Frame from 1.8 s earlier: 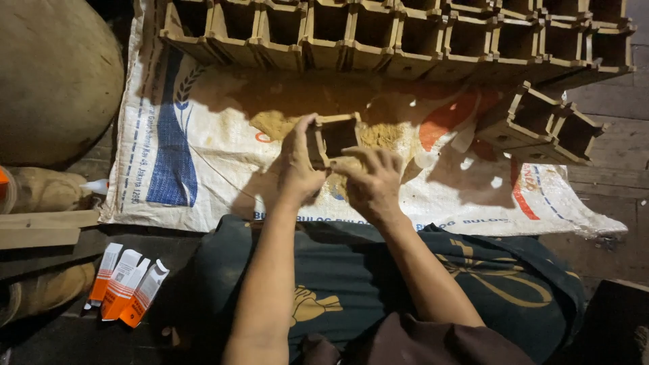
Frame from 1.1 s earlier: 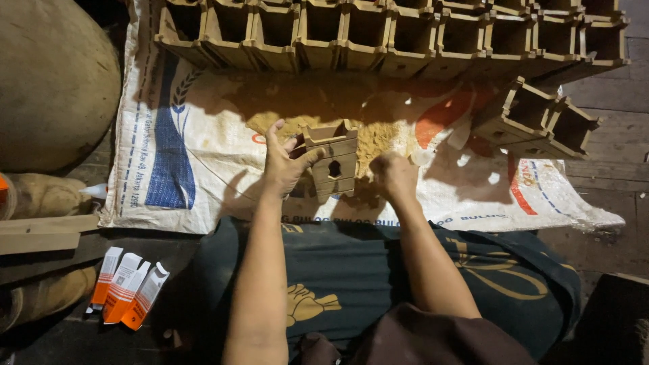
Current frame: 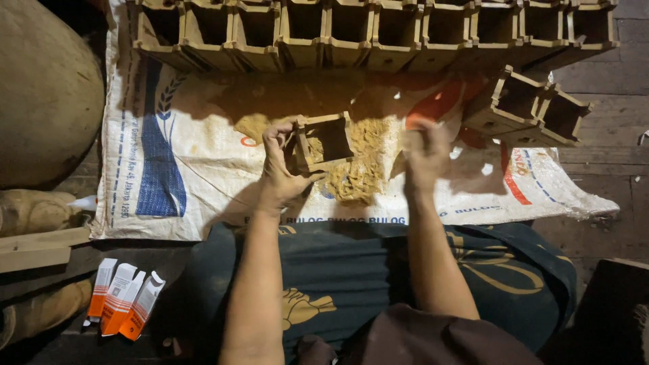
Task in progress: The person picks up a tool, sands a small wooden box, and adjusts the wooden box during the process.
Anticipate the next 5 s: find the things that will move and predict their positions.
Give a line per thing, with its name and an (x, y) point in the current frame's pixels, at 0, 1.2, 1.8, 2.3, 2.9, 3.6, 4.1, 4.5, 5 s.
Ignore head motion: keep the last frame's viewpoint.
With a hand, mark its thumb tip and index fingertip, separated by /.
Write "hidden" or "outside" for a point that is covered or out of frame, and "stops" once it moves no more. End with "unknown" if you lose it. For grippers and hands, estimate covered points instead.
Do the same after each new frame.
small wooden box: (321, 143) (304, 134) (305, 134) (305, 135) (306, 136) (306, 136) (312, 138) stops
small white glue bottle: hidden (364, 151) (360, 152) (360, 153) (367, 150) (362, 153) (339, 164) (333, 169) (358, 152)
left hand: (329, 178)/(288, 131) (318, 159)/(277, 127) (318, 160)/(278, 127) (319, 162)/(279, 127) (318, 159)/(280, 129) (318, 162)/(282, 129) (314, 162)/(288, 132) (319, 165)/(291, 131) (314, 170)/(289, 133)
right hand: (406, 131)/(412, 117) (365, 157)/(367, 144) (365, 157)/(364, 147) (365, 158)/(363, 148) (373, 153)/(370, 146) (369, 156)/(366, 150) (346, 166)/(342, 158) (340, 169)/(337, 166) (362, 154)/(362, 149)

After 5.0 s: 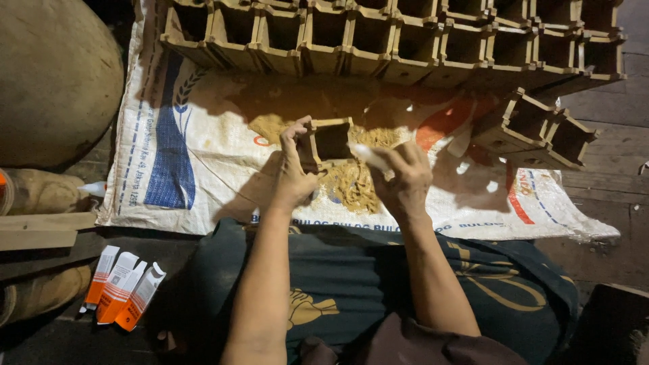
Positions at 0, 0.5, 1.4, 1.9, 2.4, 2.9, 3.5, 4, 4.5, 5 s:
small wooden box: (327, 144) (334, 153) (336, 154) (338, 156) (339, 153) (335, 159) (335, 160) (337, 160) (344, 158) (346, 158)
small white glue bottle: (371, 157) (380, 148) (380, 148) (372, 147) (361, 147) (356, 148) (354, 150) (356, 150) (396, 145) (390, 146)
left hand: (326, 171)/(306, 134) (322, 173)/(313, 136) (319, 173)/(317, 139) (318, 175)/(323, 140) (328, 177)/(319, 137) (351, 182)/(323, 139) (347, 181)/(320, 141) (344, 182)/(320, 141) (336, 179)/(320, 140) (333, 178)/(322, 143)
right hand: (374, 160)/(374, 155) (380, 151)/(382, 142) (382, 151)/(384, 145) (374, 145)/(375, 142) (363, 150)/(366, 142) (361, 153)/(364, 147) (362, 154)/(362, 150) (363, 154)/(364, 149) (395, 153)/(402, 140) (391, 152)/(396, 140)

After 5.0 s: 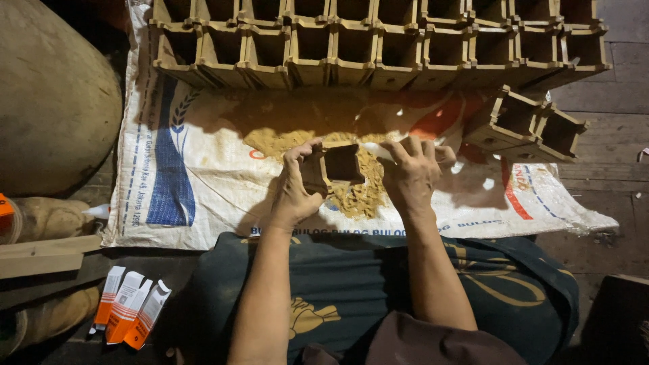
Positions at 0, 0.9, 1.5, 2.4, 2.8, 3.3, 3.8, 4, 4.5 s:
small wooden box: (336, 166) (330, 172) (274, 177) (224, 149) (209, 142) (230, 152) (215, 151) (236, 153) (244, 151)
small white glue bottle: (379, 151) (350, 158) (530, 233) (539, 204) (413, 216) (445, 244) (461, 265) (472, 275) (508, 228)
left hand: (325, 187)/(310, 154) (338, 194)/(311, 156) (325, 192)/(284, 158) (283, 178)/(249, 143) (271, 169)/(240, 140) (285, 179)/(254, 146) (277, 182)/(245, 146) (296, 184)/(259, 147) (298, 180)/(265, 143)
right hand: (381, 157)/(384, 146) (357, 158)/(357, 153) (519, 233)/(539, 219) (537, 221)/(561, 201) (423, 236)/(433, 222) (449, 264)/(456, 242) (467, 280)/(472, 250) (475, 300)/(480, 278) (503, 228)/(523, 225)

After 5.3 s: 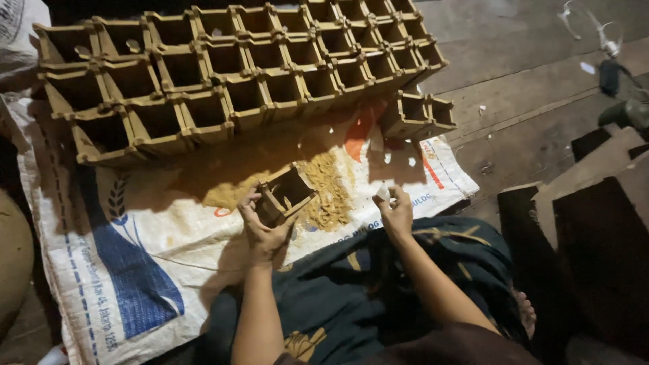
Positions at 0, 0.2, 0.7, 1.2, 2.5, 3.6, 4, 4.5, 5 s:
small wooden box: (285, 196) (282, 199) (296, 177) (362, 126) (371, 126) stops
small wooden box: (437, 116) (437, 116) (437, 116) (437, 116) (384, 184) (174, 236) (220, 213) (276, 214) (294, 208)
left hand: (300, 213)/(256, 198) (297, 216)/(255, 203) (317, 197)/(273, 181) (371, 145)/(347, 111) (373, 236)/(350, 219) (189, 247)/(205, 253) (224, 226)/(234, 243) (276, 230)/(258, 240) (311, 219)/(296, 215)
right hand: (374, 198)/(384, 193) (371, 191)/(382, 187) (387, 183)/(410, 165) (443, 162)/(451, 154) (407, 193)/(403, 198) (208, 229)/(207, 197) (268, 193)/(283, 172) (308, 191)/(309, 178) (318, 179)/(316, 185)

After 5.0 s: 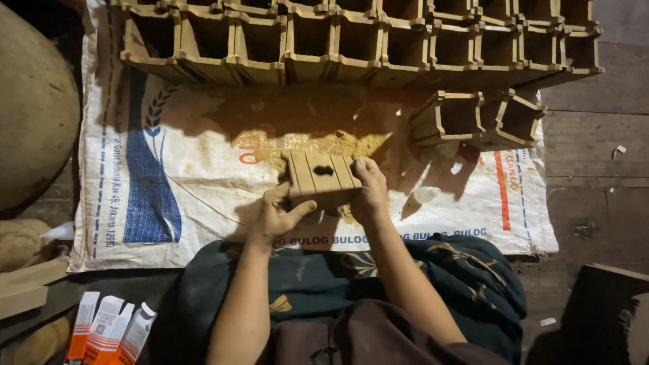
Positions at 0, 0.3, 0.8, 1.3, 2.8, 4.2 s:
small wooden box: (321, 179) (316, 191) (323, 192) (322, 192) (315, 188) (311, 189)
left hand: (331, 200)/(318, 189) (272, 177)/(296, 177) (302, 190)/(311, 183) (309, 196)/(286, 209) (302, 203)/(297, 202) (317, 206)/(299, 194)
right hand: (360, 159)/(356, 165) (371, 166)/(365, 170) (376, 170)/(370, 172) (350, 189)/(355, 183) (337, 193)/(349, 180) (323, 188)/(335, 172)

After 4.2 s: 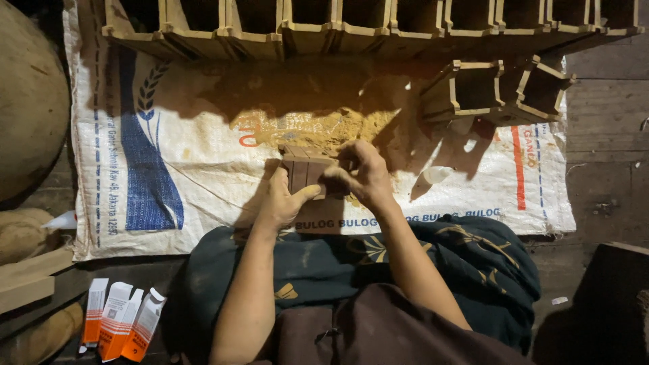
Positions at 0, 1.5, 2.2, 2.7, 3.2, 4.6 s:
right hand: (327, 173)/(339, 156) (322, 187)/(328, 158) (369, 159)/(370, 143) (362, 154)/(368, 156) (352, 137)/(354, 130) (362, 143)/(364, 138)

